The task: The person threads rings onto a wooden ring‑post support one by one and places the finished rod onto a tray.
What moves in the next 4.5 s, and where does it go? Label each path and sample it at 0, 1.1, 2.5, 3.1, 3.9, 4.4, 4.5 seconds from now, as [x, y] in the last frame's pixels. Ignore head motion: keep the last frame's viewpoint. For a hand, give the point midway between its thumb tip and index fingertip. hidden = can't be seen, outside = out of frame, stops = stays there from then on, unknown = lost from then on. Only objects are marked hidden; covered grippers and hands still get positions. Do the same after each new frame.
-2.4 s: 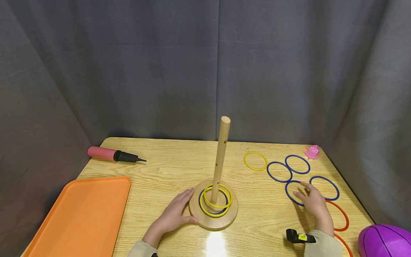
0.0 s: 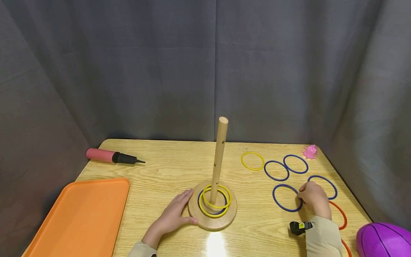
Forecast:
blue plastic ring: [287, 198] [263, 155] [223, 156] [219, 188] [214, 199] stops
right hand: [295, 190] [273, 153] [237, 152] [228, 176] [228, 177] [249, 151] [252, 150]

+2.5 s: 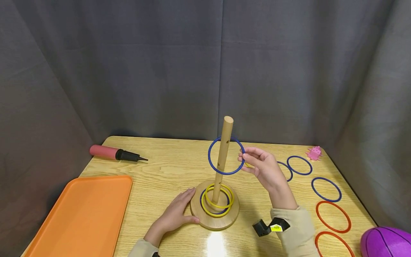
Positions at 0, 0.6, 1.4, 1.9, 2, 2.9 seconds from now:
blue plastic ring: [227, 156] [221, 188] [216, 199] stops
yellow plastic ring: [256, 161] [256, 161] [256, 161] [256, 161] [256, 161] [249, 171]
right hand: [240, 152] [231, 176] [230, 177] [252, 151] [256, 150] [253, 162]

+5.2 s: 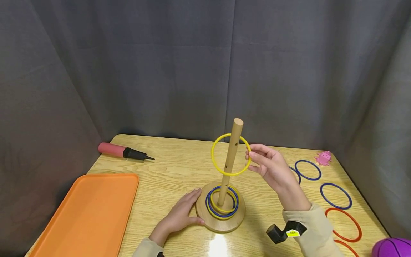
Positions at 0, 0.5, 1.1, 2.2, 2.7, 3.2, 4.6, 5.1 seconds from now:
yellow plastic ring: [231, 155] [227, 169] [224, 188] [226, 197] stops
right hand: [247, 150] [241, 163] [237, 180] [237, 190] [249, 192] [287, 204] unknown

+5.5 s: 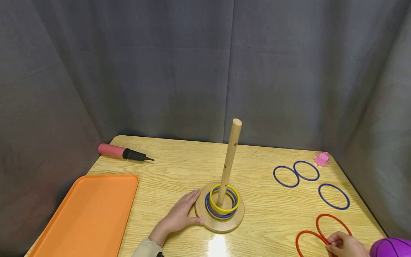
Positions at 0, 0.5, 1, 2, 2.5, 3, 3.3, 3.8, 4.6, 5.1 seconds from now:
red plastic ring: hidden [309, 246] [305, 246] [297, 216] [283, 191] [269, 174] [265, 168] [262, 160] [251, 143] [247, 134]

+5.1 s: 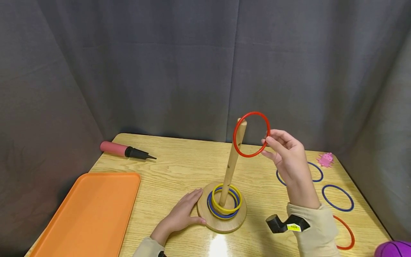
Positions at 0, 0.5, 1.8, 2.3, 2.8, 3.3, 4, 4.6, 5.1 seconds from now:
red plastic ring: [252, 134] [243, 134] [234, 170] [232, 178] [230, 195] [225, 205] stops
right hand: [265, 135] [259, 137] [247, 168] [244, 175] [242, 181] [243, 184] [267, 176] [286, 176] [302, 183]

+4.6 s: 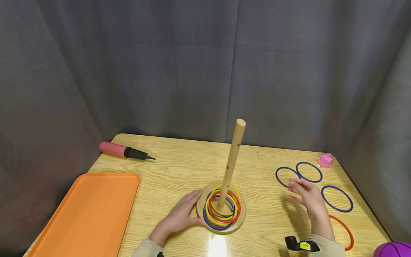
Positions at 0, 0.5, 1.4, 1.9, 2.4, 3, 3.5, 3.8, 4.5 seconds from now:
red plastic ring: [335, 233] [335, 233] [335, 233] [336, 232] [334, 235] [320, 226] [317, 219] [314, 216] [317, 194]
right hand: [285, 177] [301, 183] [323, 203] [324, 210] [323, 213] [320, 210] [320, 206] [318, 204] [326, 188]

